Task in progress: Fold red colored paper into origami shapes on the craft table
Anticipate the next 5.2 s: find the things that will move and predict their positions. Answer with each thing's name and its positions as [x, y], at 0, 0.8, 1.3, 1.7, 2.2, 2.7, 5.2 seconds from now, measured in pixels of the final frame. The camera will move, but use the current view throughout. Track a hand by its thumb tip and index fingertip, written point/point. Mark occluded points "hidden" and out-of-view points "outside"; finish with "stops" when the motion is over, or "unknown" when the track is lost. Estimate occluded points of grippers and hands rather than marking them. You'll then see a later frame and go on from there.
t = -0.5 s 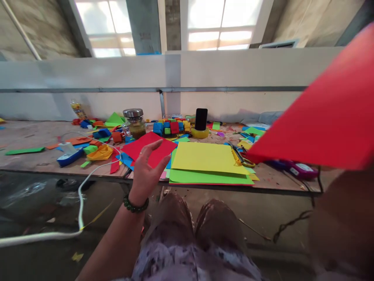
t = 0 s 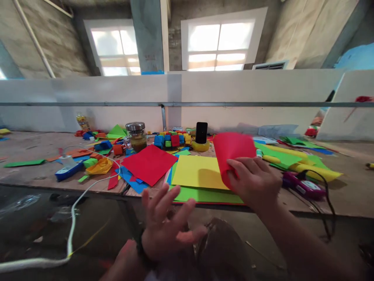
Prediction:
red paper sheet: [234, 154] [220, 155] [198, 174] [199, 172] [199, 174] [202, 167] [202, 171]
left hand: [200, 221]/[194, 197] [206, 192]/[209, 171] [172, 188]/[182, 184] [172, 184]/[171, 188] [172, 183]/[163, 188] [171, 172]/[170, 173] [173, 192]/[177, 183]
right hand: [231, 163]/[227, 159] [227, 176]/[221, 178] [226, 190]/[217, 188] [237, 189]/[233, 190] [234, 184]/[236, 190] [240, 183]/[241, 185] [237, 188]/[243, 193]

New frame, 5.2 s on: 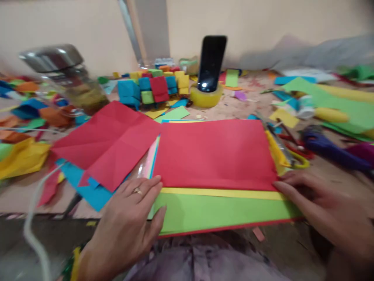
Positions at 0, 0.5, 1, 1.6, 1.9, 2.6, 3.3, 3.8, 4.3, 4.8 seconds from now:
red paper sheet: [213, 155] [206, 159] [211, 159] [214, 158] [213, 159] [211, 155] [215, 162] [214, 165] [211, 158] [216, 157]
right hand: [278, 186]/[282, 189] [287, 187]/[290, 186] [291, 190]/[290, 189] [290, 194]/[280, 192] [297, 205]/[275, 201] [302, 208]/[270, 196] [306, 209]/[275, 200] [287, 201]/[278, 207] [250, 199]/[233, 189] [321, 193]/[303, 179]

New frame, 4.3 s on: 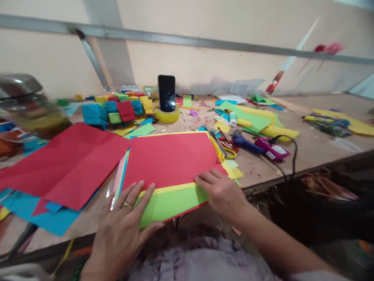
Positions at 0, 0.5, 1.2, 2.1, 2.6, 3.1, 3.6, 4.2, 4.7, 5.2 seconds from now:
red paper sheet: [171, 160] [175, 159] [177, 162] [177, 165] [175, 164] [173, 163] [174, 164] [166, 162] [172, 159] [175, 163]
yellow utility knife: [217, 144] [217, 144] [217, 144] [217, 144] [217, 144] [217, 144] [217, 144] [217, 144] [216, 143] [261, 162]
left hand: [159, 219]/[154, 186] [155, 203]/[155, 185] [141, 190]/[136, 194] [122, 190]/[120, 173] [158, 196]/[163, 179] [202, 228]/[190, 184] [151, 234]/[143, 195] [136, 224]/[133, 193] [198, 193]/[189, 172] [201, 185]/[193, 178]
right hand: [202, 185]/[191, 181] [235, 168]/[227, 162] [226, 178]/[227, 184] [221, 179]/[226, 182] [220, 177]/[220, 169] [222, 177]/[222, 171] [177, 202]/[170, 192] [255, 173]/[247, 170] [214, 151]/[221, 145] [280, 173]/[272, 183]

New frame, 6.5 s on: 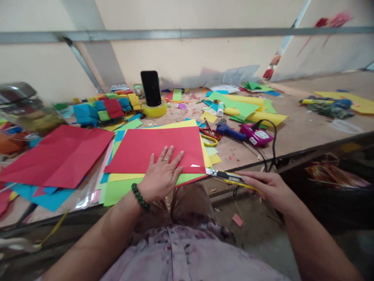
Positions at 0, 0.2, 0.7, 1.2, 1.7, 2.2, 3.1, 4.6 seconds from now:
red paper sheet: [158, 150] [161, 151] [168, 153] [167, 152] [171, 154] [174, 156] [175, 155] [174, 152]
yellow utility knife: [229, 177] [234, 180] [239, 183] [243, 190] [232, 187] [239, 187] [235, 187] [218, 183]
right hand: [244, 178]/[236, 174] [243, 179]/[236, 176] [251, 183]/[243, 180] [249, 188]/[242, 185] [246, 192]/[238, 187] [249, 191]/[241, 185] [243, 188]/[239, 182] [232, 188]/[228, 184]

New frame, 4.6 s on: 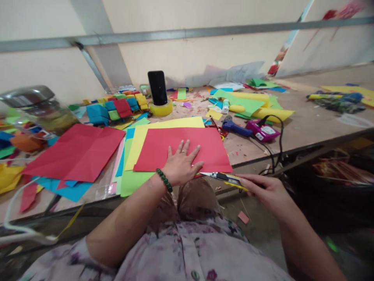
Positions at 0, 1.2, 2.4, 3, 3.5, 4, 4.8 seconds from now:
red paper sheet: [182, 148] hidden hidden [186, 151] stops
yellow utility knife: [226, 178] [215, 178] [206, 180] [200, 178] [201, 181] [203, 180] [195, 180]
right hand: [241, 181]/[237, 178] [227, 180]/[223, 177] [218, 181]/[215, 178] [211, 178]/[210, 177] [208, 181]/[207, 178] [211, 180]/[211, 178] [205, 180]/[206, 178]

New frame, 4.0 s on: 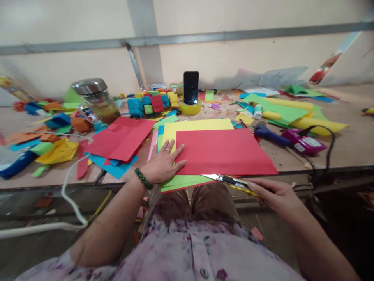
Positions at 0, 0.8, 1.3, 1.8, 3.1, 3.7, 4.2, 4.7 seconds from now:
red paper sheet: [221, 151] [219, 150] [218, 151] [221, 151] [224, 153] [225, 154] [225, 154] [218, 161]
yellow utility knife: [235, 182] [227, 180] [222, 179] [243, 187] [219, 184] [214, 195] [342, 197] [251, 129]
left hand: [188, 162]/[185, 147] [188, 161]/[188, 145] [189, 161]/[188, 145] [189, 166]/[188, 147] [193, 167]/[195, 150] unknown
right hand: [246, 183]/[243, 182] [241, 181]/[238, 180] [238, 182]/[235, 181] [254, 186]/[251, 185] [232, 185]/[228, 184] [228, 191]/[223, 191] [367, 213]/[330, 196] [264, 130]/[257, 124]

